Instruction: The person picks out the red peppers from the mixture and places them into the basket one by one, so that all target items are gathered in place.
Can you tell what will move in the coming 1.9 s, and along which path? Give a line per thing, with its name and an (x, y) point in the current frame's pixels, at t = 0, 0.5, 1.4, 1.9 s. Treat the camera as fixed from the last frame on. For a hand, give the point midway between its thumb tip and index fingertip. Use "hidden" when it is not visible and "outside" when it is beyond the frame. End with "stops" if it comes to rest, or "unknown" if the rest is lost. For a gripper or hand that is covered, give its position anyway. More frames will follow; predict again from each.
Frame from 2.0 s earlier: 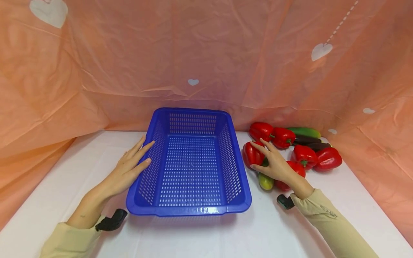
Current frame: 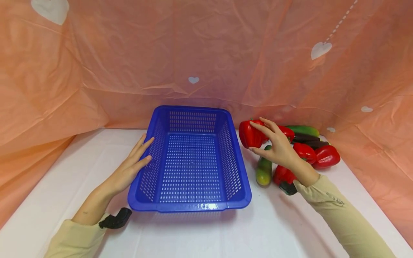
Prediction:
red bell pepper: (252, 134) (243, 122) (214, 109) (197, 109)
right hand: (249, 137) (241, 125) (210, 110) (192, 108)

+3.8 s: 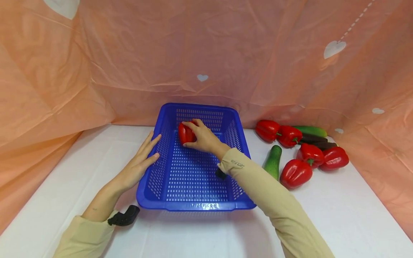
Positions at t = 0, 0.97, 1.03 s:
right hand: (181, 134) (183, 123) (183, 122)

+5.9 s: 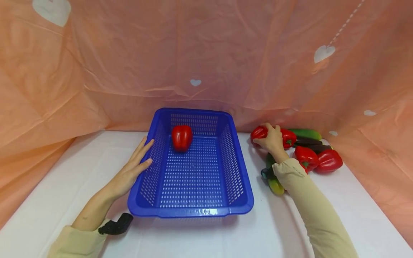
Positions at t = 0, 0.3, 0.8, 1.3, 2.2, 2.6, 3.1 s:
red bell pepper: (261, 135) (262, 129) (257, 122) (249, 119) (226, 111) (216, 114) (208, 119)
right hand: (256, 133) (257, 127) (252, 123) (244, 122) (221, 113) (211, 115) (202, 119)

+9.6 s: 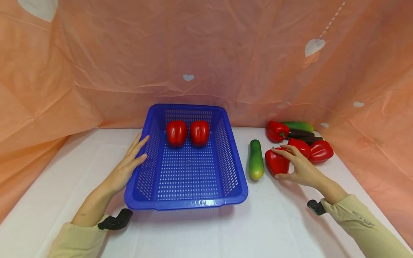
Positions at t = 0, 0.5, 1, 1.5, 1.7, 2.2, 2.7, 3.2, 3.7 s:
red bell pepper: (277, 162) (277, 161) (277, 149) (272, 144) (269, 141) (255, 137) (248, 132) (241, 126) (222, 121)
right hand: (272, 164) (271, 164) (273, 153) (268, 147) (265, 145) (251, 139) (244, 135) (238, 127) (217, 122)

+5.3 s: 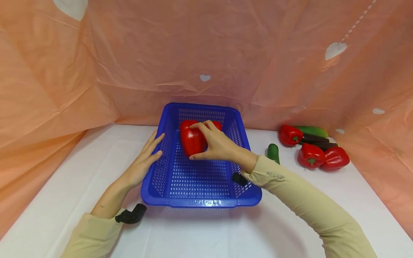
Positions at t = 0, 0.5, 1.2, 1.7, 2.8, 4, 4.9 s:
red bell pepper: (194, 142) (190, 148) (187, 154) stops
right hand: (188, 143) (184, 149) (183, 153) (189, 148) (220, 130) (258, 136) (285, 147)

